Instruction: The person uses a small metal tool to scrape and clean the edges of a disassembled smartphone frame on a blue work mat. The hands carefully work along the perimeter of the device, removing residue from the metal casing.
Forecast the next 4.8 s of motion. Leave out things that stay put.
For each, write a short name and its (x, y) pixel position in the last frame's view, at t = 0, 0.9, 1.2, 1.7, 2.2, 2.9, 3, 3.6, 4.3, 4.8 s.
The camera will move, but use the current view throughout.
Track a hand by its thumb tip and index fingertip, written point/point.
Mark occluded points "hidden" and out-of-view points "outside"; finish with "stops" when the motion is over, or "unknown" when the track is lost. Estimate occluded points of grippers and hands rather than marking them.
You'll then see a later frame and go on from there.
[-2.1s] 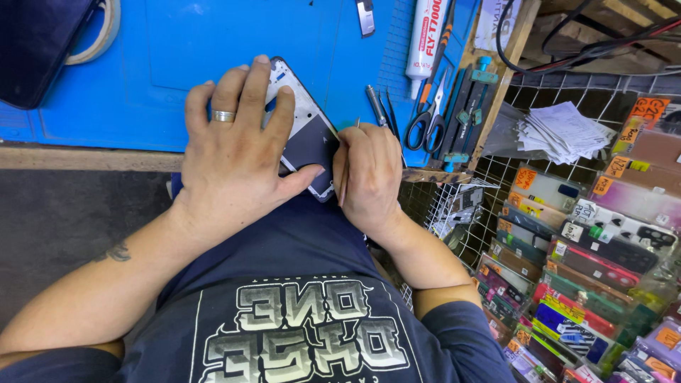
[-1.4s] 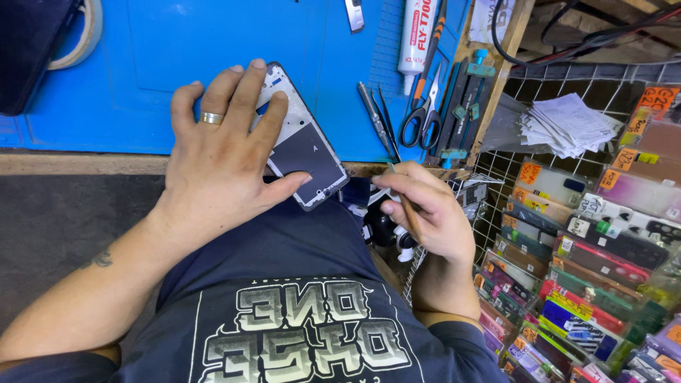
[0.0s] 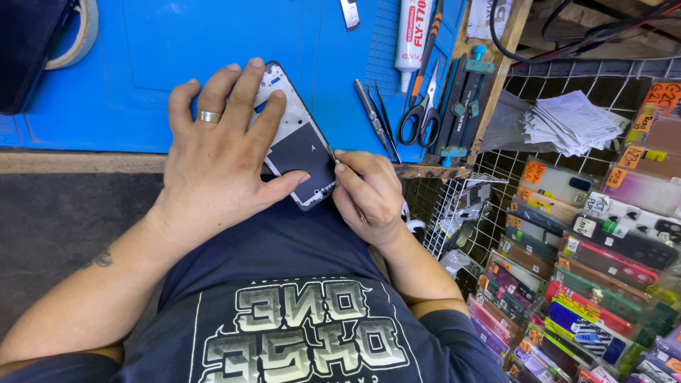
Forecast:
wooden-handled metal scraper: (335, 160) (336, 163) (330, 153) (333, 153) (336, 151) (340, 156) (336, 147) (339, 149) (338, 145) (332, 131)
right hand: (338, 178)/(340, 165) (339, 183)/(336, 168) (334, 176)/(331, 157) (339, 180)/(332, 158) (341, 175)/(335, 157) (346, 177)/(339, 157) (345, 176)/(335, 154) (347, 174)/(338, 152) (345, 169)/(336, 147) (339, 158)/(333, 137)

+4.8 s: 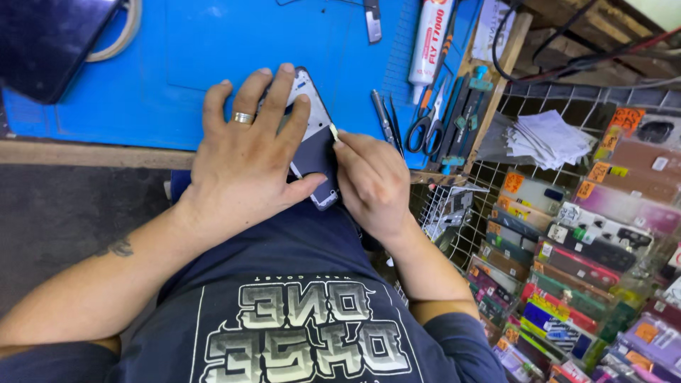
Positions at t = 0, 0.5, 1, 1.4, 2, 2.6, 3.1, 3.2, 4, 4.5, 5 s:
wooden-handled metal scraper: (336, 136) (338, 144) (334, 138) (339, 148) (340, 150) (335, 136) (338, 140) (338, 138) (331, 122) (337, 133) (339, 136)

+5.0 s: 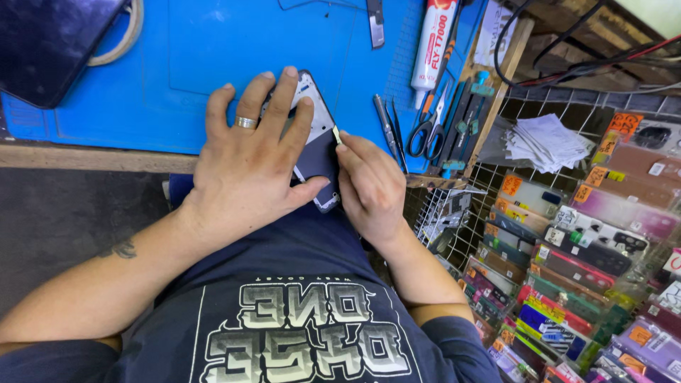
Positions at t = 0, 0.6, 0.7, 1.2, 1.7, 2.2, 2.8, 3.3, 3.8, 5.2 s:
wooden-handled metal scraper: (338, 139) (332, 127) (335, 107) (361, 141) (356, 148) (380, 145) (330, 137) (343, 134) (380, 149) (354, 150)
right hand: (340, 160)/(339, 143) (338, 153)/(336, 134) (340, 135)/(340, 118) (339, 132)/(345, 113) (338, 130)/(339, 118) (364, 124)/(368, 108) (330, 122)/(327, 104) (340, 111)/(340, 103) (364, 133)/(372, 122) (337, 127)/(347, 119)

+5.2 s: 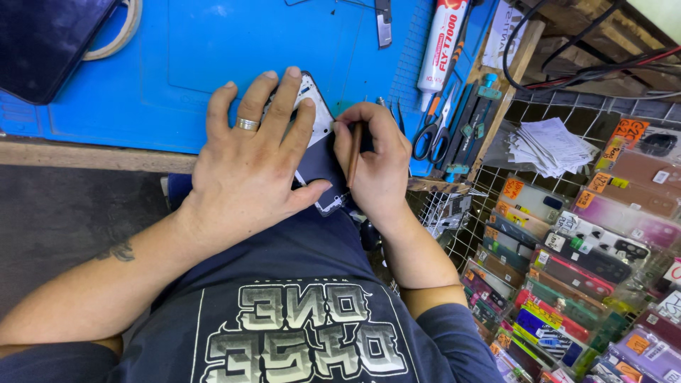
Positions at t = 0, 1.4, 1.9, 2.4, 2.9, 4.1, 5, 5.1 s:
wooden-handled metal scraper: (355, 149) (363, 150) (350, 147) (351, 152) (345, 159) (427, 160) (378, 160) (378, 159)
disassembled smartphone frame: (313, 144) (319, 147) (321, 148) (326, 149) stops
left hand: (318, 185)/(304, 103) (325, 185)/(312, 107) (328, 185)/(317, 108) (331, 187)/(323, 110) (330, 185)/(324, 110) (336, 185)/(324, 113) (330, 193)/(323, 121) (329, 192)/(321, 120)
right hand: (338, 125)/(348, 117) (346, 129)/(351, 120) (340, 123)/(347, 115) (348, 125)/(350, 119) (348, 131)/(346, 125) (408, 136)/(416, 128) (351, 143)/(357, 126) (353, 143)/(359, 126)

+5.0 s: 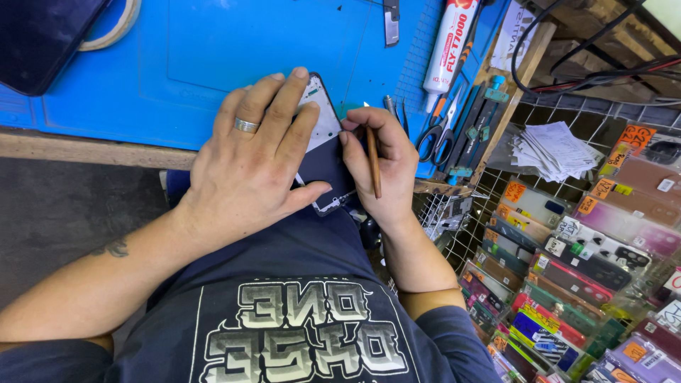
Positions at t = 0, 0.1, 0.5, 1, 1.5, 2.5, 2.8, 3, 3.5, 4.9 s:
wooden-handled metal scraper: (372, 155) (373, 154) (371, 153) (370, 156) (402, 153) (369, 170) (367, 170) (365, 173) (363, 174) (344, 143)
right hand: (343, 136)/(350, 116) (345, 136)/(352, 116) (343, 136)/(352, 112) (343, 135)/(349, 115) (385, 140)/(389, 99) (352, 155)/(357, 143) (349, 154)/(354, 143) (347, 154)/(353, 143) (349, 155)/(351, 142) (347, 162)/(345, 144)

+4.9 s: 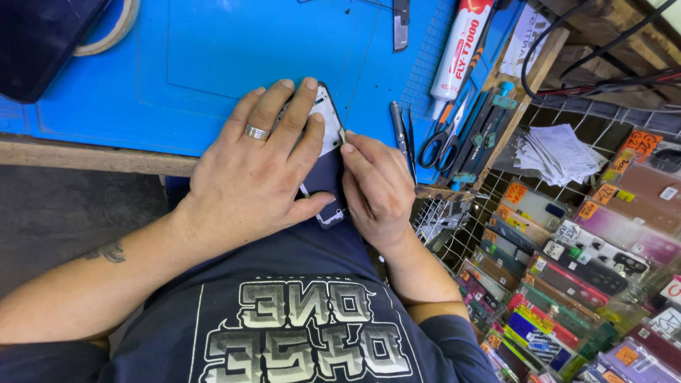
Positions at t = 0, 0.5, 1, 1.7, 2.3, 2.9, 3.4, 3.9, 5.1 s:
wooden-handled metal scraper: (345, 143) (343, 134) (342, 128) (345, 130) (350, 138) (341, 116) (345, 121) (347, 123) (377, 175)
left hand: (324, 200)/(313, 116) (324, 199)/(315, 116) (326, 199)/(317, 115) (330, 199)/(321, 116) (328, 199)/(321, 113) (332, 197)/(326, 111) (331, 198)/(324, 112) (332, 195)/(327, 106) (334, 199)/(324, 116)
right hand: (347, 161)/(346, 144) (347, 157)/(345, 139) (345, 153)/(345, 135) (348, 151)/(347, 137) (352, 159)/(351, 141) (347, 142)/(345, 124) (350, 146)/(348, 127) (349, 144)/(348, 126) (363, 149)/(368, 138)

